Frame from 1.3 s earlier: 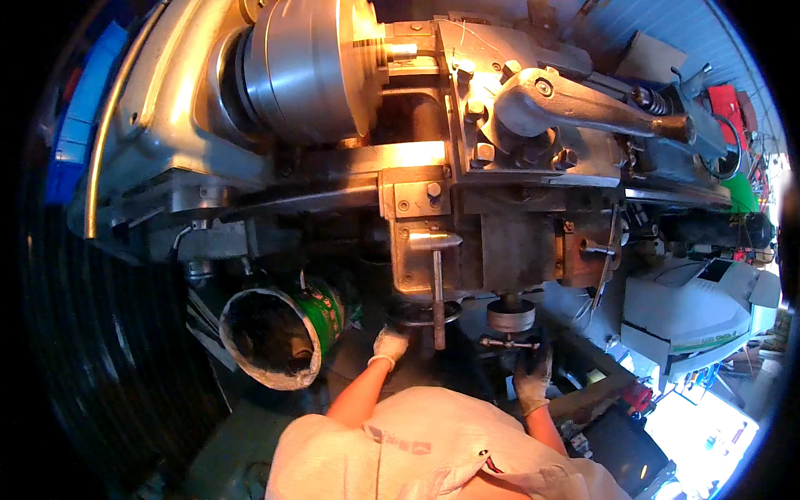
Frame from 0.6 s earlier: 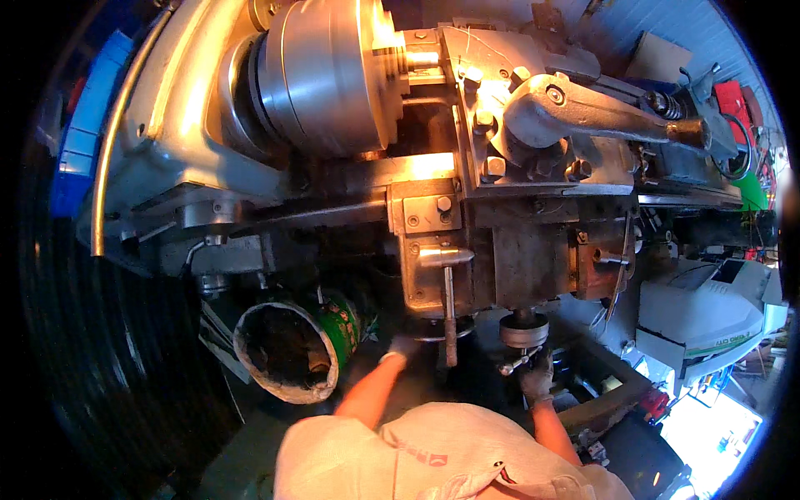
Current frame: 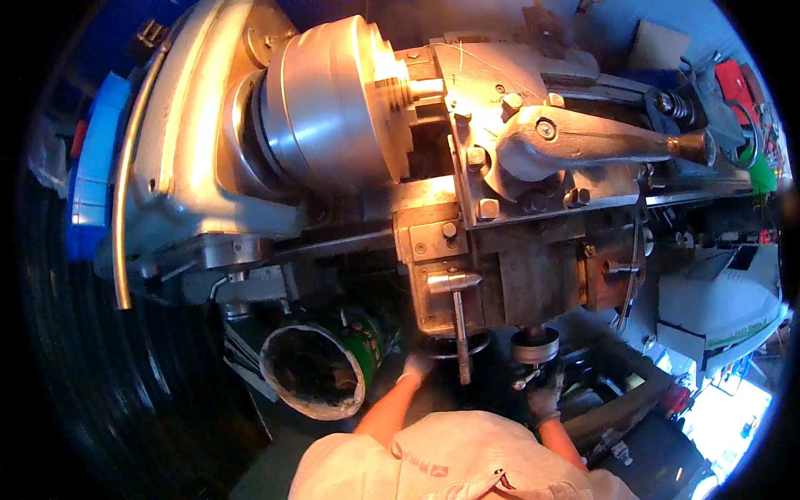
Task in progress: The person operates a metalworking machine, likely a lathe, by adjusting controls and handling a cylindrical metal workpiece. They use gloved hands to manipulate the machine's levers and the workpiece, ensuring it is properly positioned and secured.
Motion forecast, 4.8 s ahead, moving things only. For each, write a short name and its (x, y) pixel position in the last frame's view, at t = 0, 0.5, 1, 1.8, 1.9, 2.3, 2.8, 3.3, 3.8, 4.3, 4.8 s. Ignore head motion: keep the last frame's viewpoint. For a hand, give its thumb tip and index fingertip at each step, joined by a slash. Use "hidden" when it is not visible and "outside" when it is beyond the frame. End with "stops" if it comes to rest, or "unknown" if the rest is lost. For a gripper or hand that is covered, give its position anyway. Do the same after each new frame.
right hand: (527, 379)/(552, 358) (518, 380)/(544, 358) (520, 378)/(543, 359) (511, 384)/(546, 359) (511, 384)/(546, 358) (512, 381)/(531, 362) (519, 378)/(520, 369) (514, 376)/(516, 365) (511, 374)/(514, 360) (507, 373)/(507, 360) (504, 371)/(506, 359)

